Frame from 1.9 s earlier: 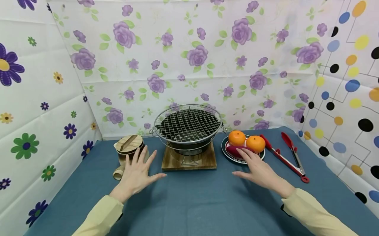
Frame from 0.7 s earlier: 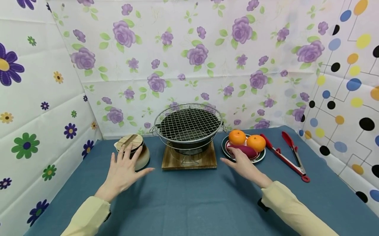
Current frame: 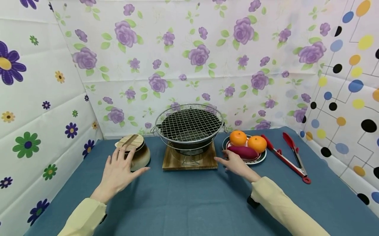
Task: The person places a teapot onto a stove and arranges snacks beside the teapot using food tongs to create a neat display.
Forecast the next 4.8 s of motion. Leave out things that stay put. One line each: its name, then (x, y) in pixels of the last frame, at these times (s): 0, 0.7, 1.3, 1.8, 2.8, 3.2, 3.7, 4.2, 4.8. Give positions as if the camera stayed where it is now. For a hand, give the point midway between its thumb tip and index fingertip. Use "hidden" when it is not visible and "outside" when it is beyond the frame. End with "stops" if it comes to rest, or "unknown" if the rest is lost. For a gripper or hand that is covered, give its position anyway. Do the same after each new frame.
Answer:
left hand: (141, 157) (132, 156) (130, 158) (129, 160) (130, 163) (129, 163) (127, 164) (127, 163) (125, 161)

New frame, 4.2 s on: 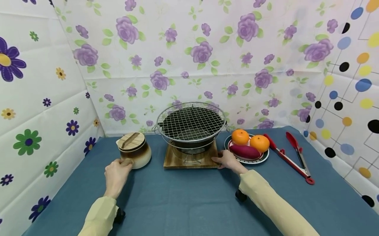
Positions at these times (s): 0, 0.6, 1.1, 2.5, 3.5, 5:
ceramic teapot with wooden lid: (134, 151) (134, 151) (129, 145) (127, 132) (135, 118) (147, 107)
left hand: (128, 161) (126, 160) (119, 155) (117, 142) (126, 129) (136, 119)

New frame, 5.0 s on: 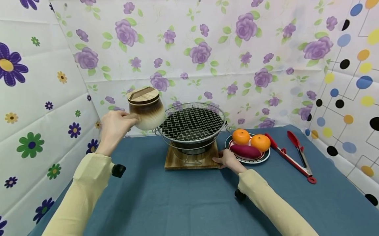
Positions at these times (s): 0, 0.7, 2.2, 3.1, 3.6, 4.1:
ceramic teapot with wooden lid: (146, 109) (158, 106) (176, 101) (178, 103) stops
left hand: (136, 120) (147, 117) (164, 111) (167, 112) stops

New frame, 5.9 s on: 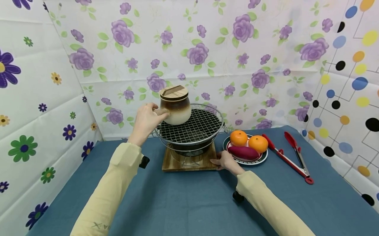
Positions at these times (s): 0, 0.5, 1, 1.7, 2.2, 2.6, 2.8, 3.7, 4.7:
left hand: (162, 111) (159, 112) (154, 114) (149, 118) (143, 123) (142, 129) (142, 132) (150, 144) (156, 147)

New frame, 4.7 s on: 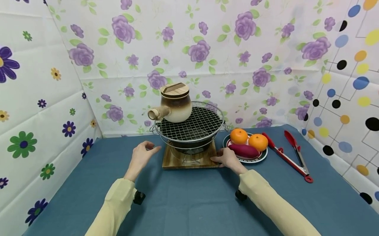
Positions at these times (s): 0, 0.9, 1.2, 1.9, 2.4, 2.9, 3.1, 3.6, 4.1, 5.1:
left hand: (157, 145) (161, 148) (161, 150) (163, 151) (163, 153) (164, 153) (166, 155) (169, 158) stops
right hand: (211, 155) (217, 149) (221, 148) (237, 142) (254, 139) (269, 140) (274, 141) (281, 143) (286, 148) (286, 156)

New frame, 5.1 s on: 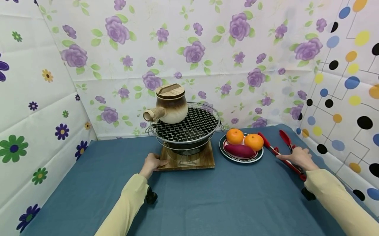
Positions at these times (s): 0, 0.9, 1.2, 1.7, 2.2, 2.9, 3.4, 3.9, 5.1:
red and steel food tongs: (286, 153) (286, 153) (286, 153) (286, 152) (293, 149) (297, 144) (293, 142) (289, 143) (284, 147)
right hand: (281, 155) (278, 157) (278, 157) (281, 156) (284, 156) (290, 150) (288, 148) (284, 146) (280, 151)

